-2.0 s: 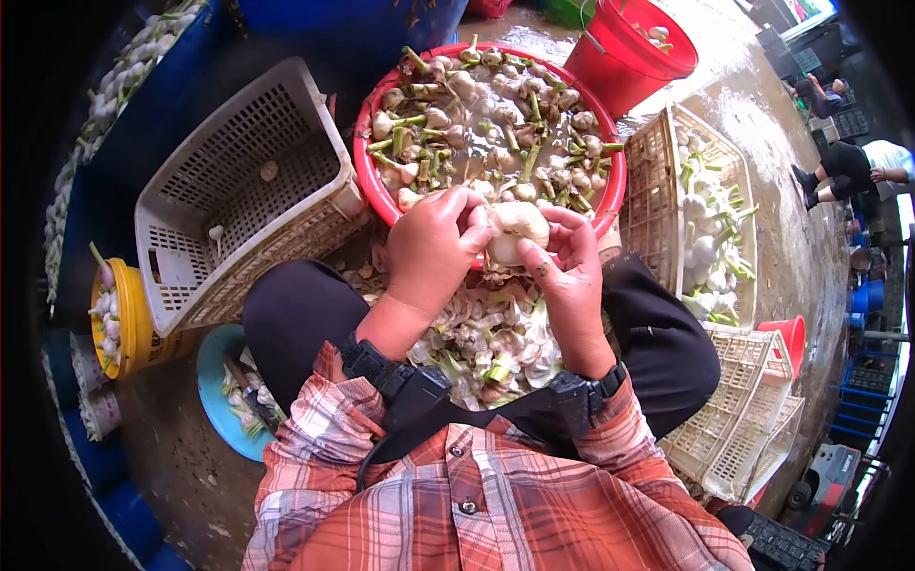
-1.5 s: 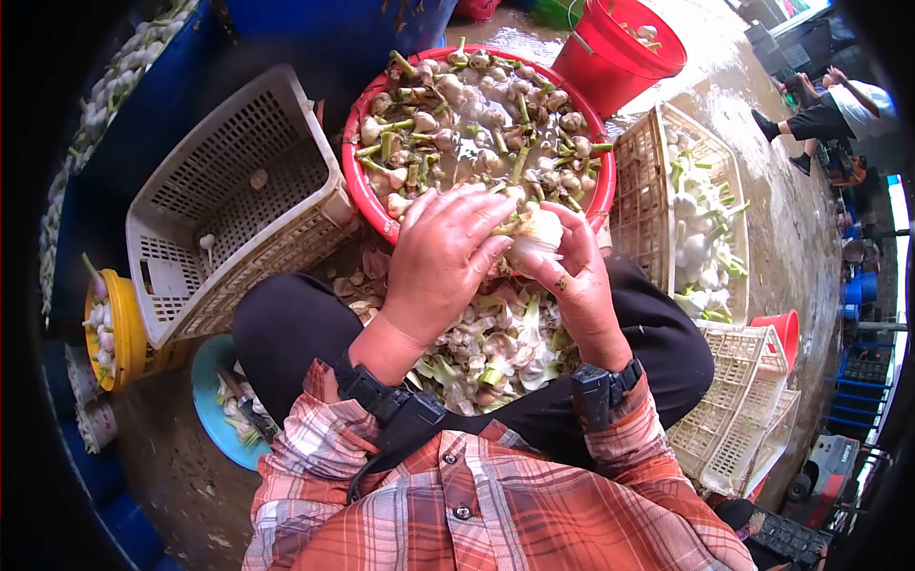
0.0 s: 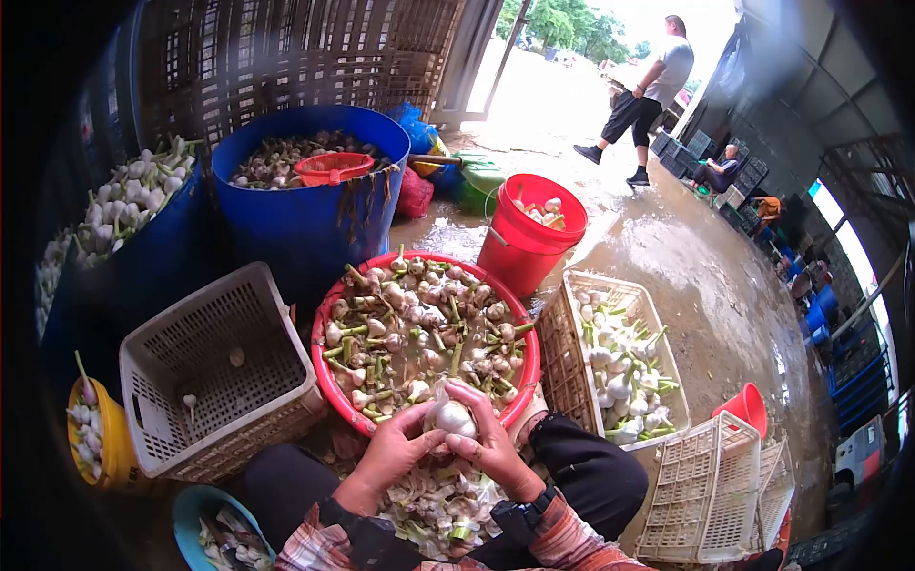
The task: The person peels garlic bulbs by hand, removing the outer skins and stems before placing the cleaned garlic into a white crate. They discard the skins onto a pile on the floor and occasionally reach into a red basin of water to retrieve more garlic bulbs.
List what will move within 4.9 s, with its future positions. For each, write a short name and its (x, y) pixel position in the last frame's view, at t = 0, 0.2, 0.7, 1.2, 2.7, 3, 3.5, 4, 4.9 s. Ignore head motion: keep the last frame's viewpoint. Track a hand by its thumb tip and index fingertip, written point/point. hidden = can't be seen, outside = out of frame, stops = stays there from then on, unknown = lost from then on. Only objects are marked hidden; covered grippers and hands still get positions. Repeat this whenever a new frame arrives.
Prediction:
large white garlic bulb with green stem: (453, 418) (456, 420) (458, 417) (484, 404) (460, 426) (421, 404) (547, 208) hidden hidden
left hand: (447, 433)/(442, 406) (435, 427)/(434, 408) (420, 406)/(425, 399) (434, 467)/(438, 447) (465, 451)/(450, 394) (431, 426)/(408, 376) (418, 439)/(429, 438) (413, 419)/(411, 407) (389, 428)/(387, 418)
right hand: (445, 442)/(450, 386) (439, 430)/(464, 395) (461, 432)/(467, 395) (501, 413)/(492, 384) (485, 416)/(462, 412) (463, 443)/(472, 411) (562, 232)/(555, 234) (412, 404)/(405, 385) (388, 382)/(401, 361)

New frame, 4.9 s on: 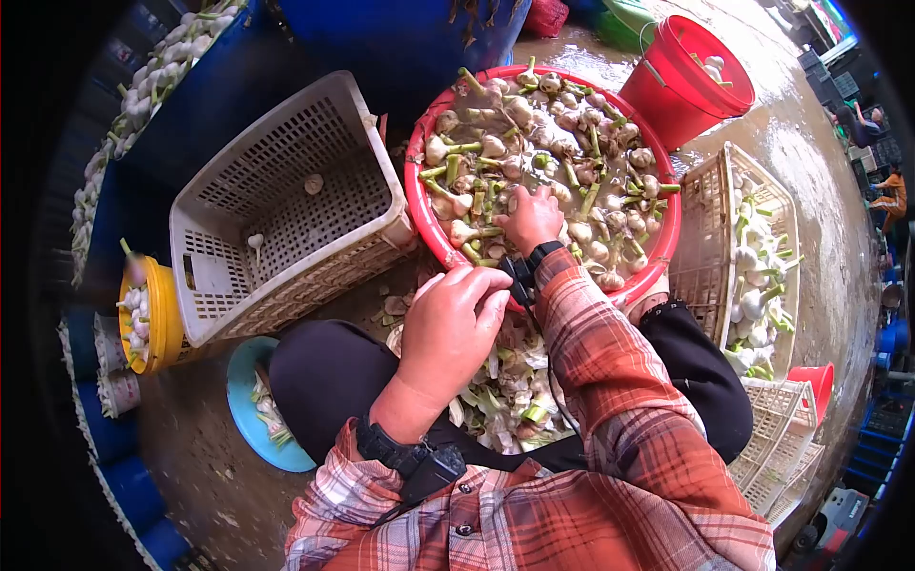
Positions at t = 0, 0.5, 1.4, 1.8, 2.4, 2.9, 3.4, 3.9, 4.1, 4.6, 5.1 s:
small garlic bulb with green stem: hidden (488, 336) (614, 453) (685, 487) (653, 432) (652, 417) (670, 454) (453, 336) (285, 230) (380, 269) (380, 269)
small garlic bulb with pale green stem: (460, 231) (460, 231) (460, 231) (460, 231) (460, 231) (460, 231) (460, 231) (460, 231) (460, 231) (477, 232) (581, 312)
left hand: (502, 296)/(501, 281) (522, 277)/(518, 246) (551, 303)/(543, 298) (515, 264)/(511, 226) (572, 331)/(571, 317) (568, 303)/(560, 303) (533, 273)/(536, 266) (525, 375)/(529, 368) (503, 319)/(503, 311) (492, 286)/(501, 267) (562, 306)/(560, 299)
right hand: (500, 218)/(520, 194) (560, 255)/(556, 229) (570, 328)/(582, 293) (609, 326)/(616, 279) (583, 372)/(592, 301) (570, 331)/(596, 287) (622, 307)/(604, 276) (537, 224)/(514, 208) (513, 236)/(515, 214) (486, 232)/(486, 218) (576, 325)/(590, 291)

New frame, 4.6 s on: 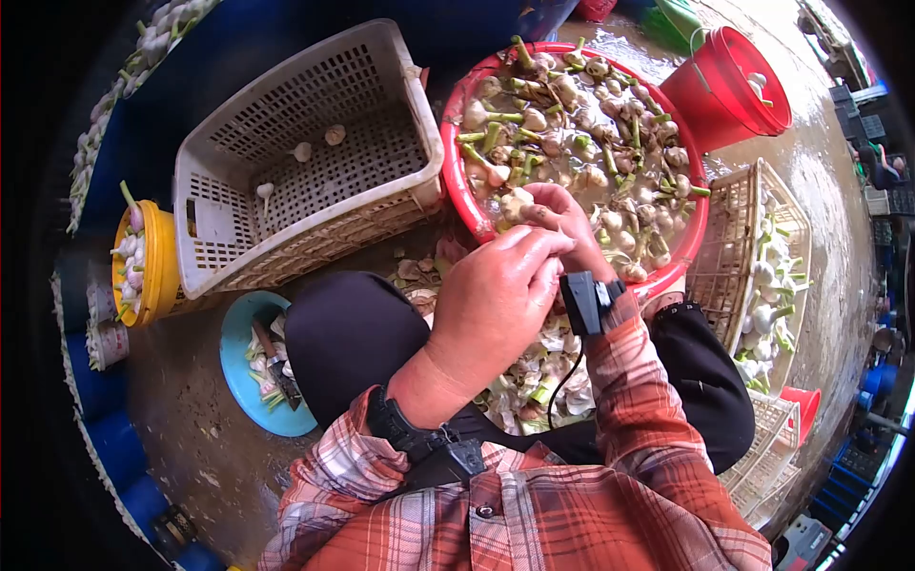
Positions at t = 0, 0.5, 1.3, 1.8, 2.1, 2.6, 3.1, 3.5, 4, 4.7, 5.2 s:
small garlic bulb with pale green stem: (516, 204) (629, 301) (634, 311) (650, 301) (644, 310) (649, 308) (644, 315) (627, 318) (626, 316) (604, 280) (608, 203)
left hand: (552, 265)/(563, 246) (615, 295)/(612, 288) (619, 303)/(620, 287) (614, 272)/(609, 267) (618, 312)/(641, 286) (627, 323)/(646, 292) (624, 322)/(635, 306) (619, 324)/(622, 308) (628, 315)/(629, 302) (608, 280)/(604, 273) (552, 344)/(556, 332)
right hand: (526, 206)/(526, 191) (620, 316)/(640, 284) (619, 322)/(643, 285) (647, 315)/(658, 274) (634, 333)/(651, 282) (634, 321)/(661, 277) (635, 341)/(656, 292) (623, 341)/(635, 297) (639, 358)/(658, 293) (631, 309)/(634, 272) (659, 222)/(631, 198)

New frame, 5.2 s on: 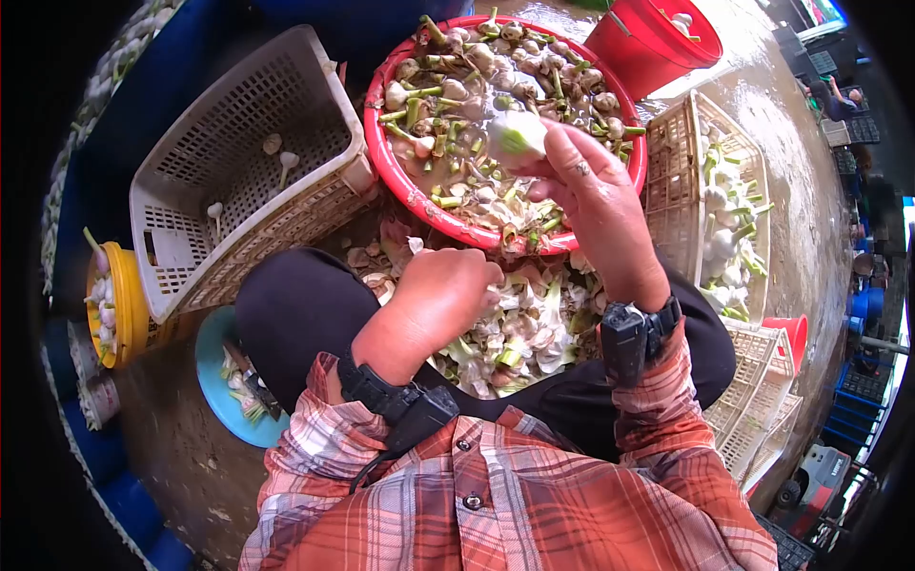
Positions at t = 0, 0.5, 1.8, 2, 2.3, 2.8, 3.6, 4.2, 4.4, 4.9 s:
small garlic bulb with pale green stem: (516, 138) (225, 184) stops
large garlic bulb with long stem: hidden (462, 199) (550, 251) (579, 241) (565, 260) (560, 251) (547, 253) (541, 233) (542, 239) (521, 232)
left hand: (488, 289)/(492, 277) (473, 258)/(465, 242) (524, 242)/(520, 236) (479, 209)/(479, 199) (540, 262)/(554, 235) (546, 254)/(556, 220) (533, 225)/(532, 228) (522, 223)/(518, 216) (521, 217)/(520, 214) (479, 181)/(488, 180)
right hand: (553, 131)/(527, 122) (466, 199)/(465, 181) (553, 271)/(568, 228) (609, 252)/(589, 219) (604, 262)/(571, 232) (605, 258)/(570, 223) (558, 305)/(563, 224) (531, 257)/(554, 217) (530, 263)/(550, 215) (557, 270)/(550, 199)

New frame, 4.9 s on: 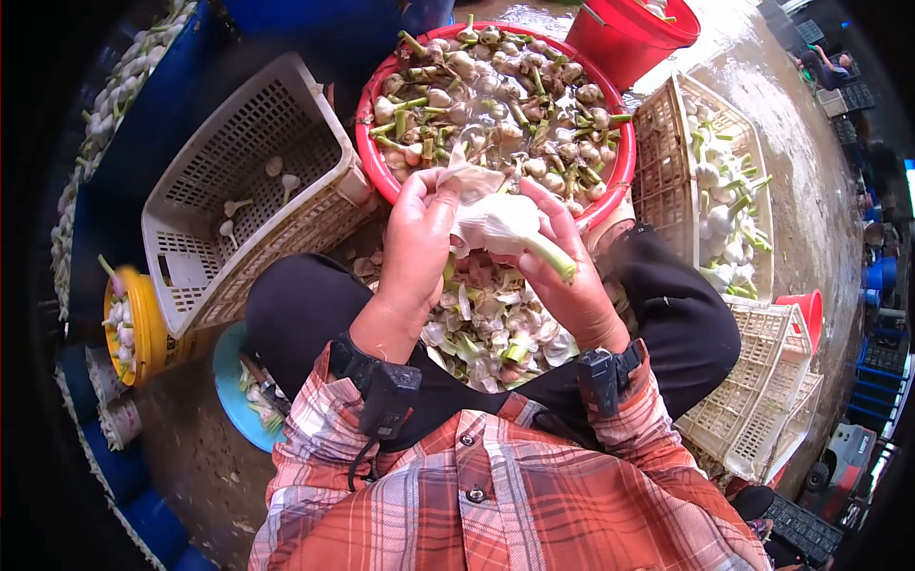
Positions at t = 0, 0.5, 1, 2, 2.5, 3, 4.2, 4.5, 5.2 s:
large garlic bulb with long stem: (505, 224) (602, 221) (610, 181) outside outside outside hidden hidden hidden
pinkish garlic bulb with short stem: hidden hidden hidden hidden (461, 129) (442, 119) (527, 198) (542, 201) (576, 202)
left hand: (451, 178)/(462, 177) (462, 184)/(467, 165) (530, 294)/(526, 288) (509, 248)/(506, 233) (502, 222)/(501, 211) (458, 197)/(456, 176) (519, 228)/(515, 173) (517, 225)/(514, 175) (523, 231)/(522, 205)
right hand: (525, 251)/(520, 188) (620, 198)/(585, 189) (635, 142)/(589, 159) (525, 115)/(532, 106) (533, 152)/(536, 155) (470, 141)/(473, 127) (540, 209)/(542, 204) (553, 207)/(542, 178) (559, 228)/(577, 177)

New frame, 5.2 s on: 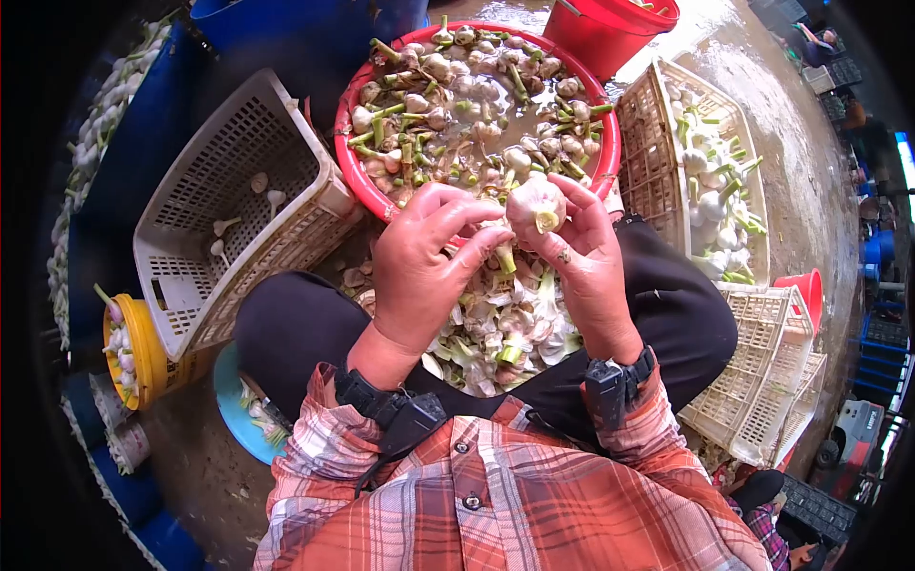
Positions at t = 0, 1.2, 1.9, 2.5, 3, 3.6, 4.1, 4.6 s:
pinkish garlic bulb with short stem: (536, 208) (498, 251) (484, 236) (484, 210) (512, 234) (501, 258) (541, 239) (512, 257)
left hand: (497, 236)/(495, 209) (494, 231)/(502, 218) (481, 218)/(489, 205) (426, 181)/(451, 183) (478, 222)/(478, 201) (490, 240)/(491, 223) (464, 227)/(456, 169) (490, 234)/(487, 220)
right hand: (535, 230)/(553, 175) (531, 237)/(507, 209) (521, 226)/(513, 202) (526, 217)/(515, 170) (529, 235)/(520, 199) (529, 234)/(510, 218) (568, 235)/(539, 192) (536, 240)/(518, 226)

